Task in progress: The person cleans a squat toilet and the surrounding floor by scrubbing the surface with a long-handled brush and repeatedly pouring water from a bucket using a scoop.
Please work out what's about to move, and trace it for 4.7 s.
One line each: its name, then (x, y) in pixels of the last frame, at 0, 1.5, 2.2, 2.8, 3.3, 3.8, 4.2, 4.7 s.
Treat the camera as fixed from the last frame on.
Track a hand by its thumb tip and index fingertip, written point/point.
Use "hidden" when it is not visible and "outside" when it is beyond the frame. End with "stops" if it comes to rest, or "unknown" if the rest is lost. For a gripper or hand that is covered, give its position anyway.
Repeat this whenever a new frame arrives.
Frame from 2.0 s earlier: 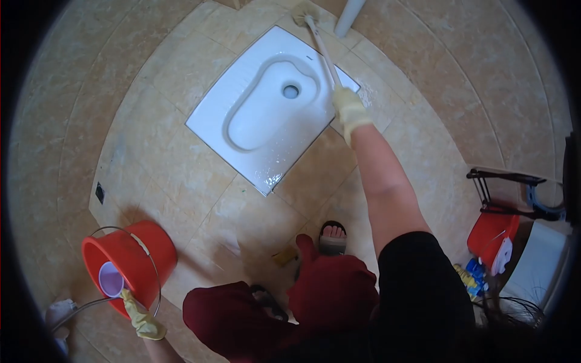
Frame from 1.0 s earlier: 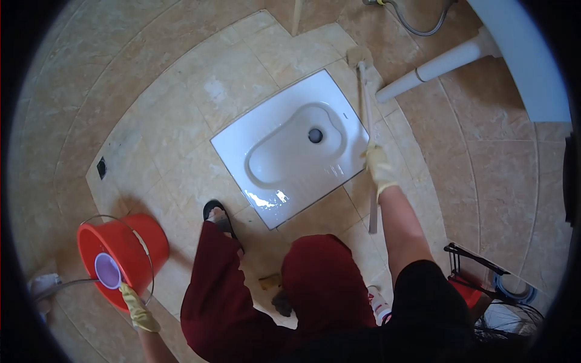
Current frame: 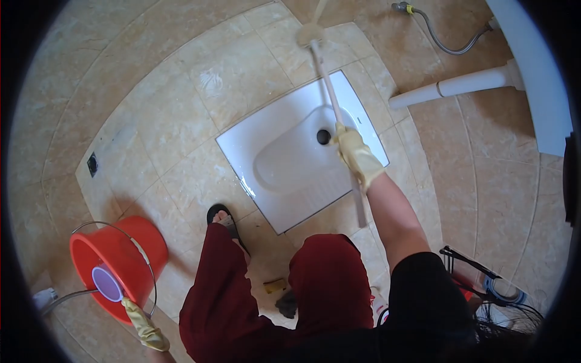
long-handled white toilet brush: (336, 111) (305, 115) (358, 150) (348, 156) (331, 94) (192, 134) (275, 80) (291, 90)
purple plastic water scoop: hidden (102, 263) (55, 155) (89, 21) (63, 253) (96, 269) (95, 270) (100, 270)
right hand: (337, 123)/(335, 139) (317, 133)/(316, 155) (362, 178)/(355, 190) (353, 186)/(349, 185) (337, 108)/(343, 114) (202, 141)/(206, 137) (273, 94)/(276, 105) (287, 107)/(292, 113)

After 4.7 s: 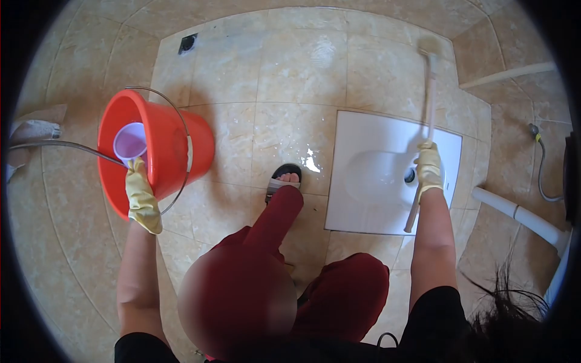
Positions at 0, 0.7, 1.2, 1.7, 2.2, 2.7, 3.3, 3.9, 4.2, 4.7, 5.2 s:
long-handled white toilet brush: (428, 125) (459, 194) (451, 199) (452, 177) (462, 187) (451, 223) (432, 239) (436, 246) (430, 261) (413, 306) (403, 284)
purple plastic water scoop: (131, 143) (135, 144) (135, 145) (132, 141) (126, 149) (100, 126) (489, 95) (503, 77) (348, 67) (499, 141) (430, 55)
left hand: (139, 158)/(145, 154) (145, 159)/(154, 151) (143, 161)/(155, 153) (140, 161)/(152, 152) (138, 155)/(146, 155) (99, 174)/(106, 154) (494, 74)/(484, 66) (497, 47)/(493, 44) (333, 56)/(331, 54) (484, 155)/(474, 146) (419, 57)/(409, 51)
right hand: (418, 136)/(414, 143) (452, 201)/(443, 204) (446, 209)/(441, 213) (447, 185)/(440, 190) (456, 199)/(447, 204) (446, 236)/(436, 237) (417, 254)/(410, 257) (420, 264)/(411, 265) (414, 282)/(406, 281) (394, 321)/(388, 320) (379, 306)/(372, 308)

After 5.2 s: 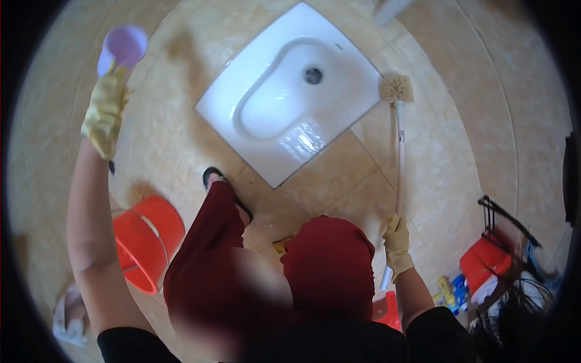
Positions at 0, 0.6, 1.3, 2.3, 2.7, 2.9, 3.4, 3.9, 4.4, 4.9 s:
long-handled white toilet brush: (400, 172) (343, 97) (324, 88) (270, 32) (150, 116) (150, 106) (291, 10) outside (266, 10) (332, 69)
purple plastic water scoop: (123, 50) (133, 262) (77, 236) (66, 183) (108, 227) (110, 222) (116, 202) (117, 199) (125, 176) (84, 183)
left hand: (112, 70)/(119, 66) (128, 249)/(132, 249) (75, 248)/(77, 246) (72, 216)/(70, 206) (118, 258)/(116, 249) (117, 253)/(118, 242) (123, 235)/(123, 224) (121, 232)/(124, 221) (122, 192)/(128, 189) (87, 31)/(91, 24)
right hand: (393, 215)/(390, 222) (364, 165)/(363, 168) (350, 154)/(345, 161) (276, 42)/(281, 45) (149, 128)/(151, 128) (157, 112)/(165, 107) (294, 17)/(307, 20) (283, 7)/(296, 11) (271, 16)/(283, 21) (337, 96)/(337, 95)

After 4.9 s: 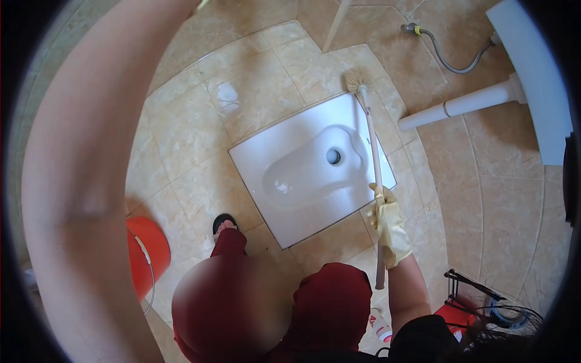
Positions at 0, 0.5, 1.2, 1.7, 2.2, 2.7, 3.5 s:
long-handled white toilet brush: (377, 168) (376, 175) (361, 160) (361, 157) (357, 161) (228, 163) (280, 196)
purple plastic water scoop: (95, 173) (51, 153) (101, 255) (24, 187) (44, 110) (123, 193) (158, 186)
left hand: (198, 11)/(202, 7) (56, 185)/(51, 168) (104, 272)/(105, 271) (18, 186)/(18, 187) (27, 130)/(28, 121) (116, 228)/(119, 228) (142, 227)/(149, 217)
right hand: (377, 189)/(372, 187) (377, 203)/(371, 198) (369, 195)/(364, 194) (368, 196)/(362, 191) (365, 199)/(361, 194) (242, 173)/(250, 173) (306, 206)/(306, 198)

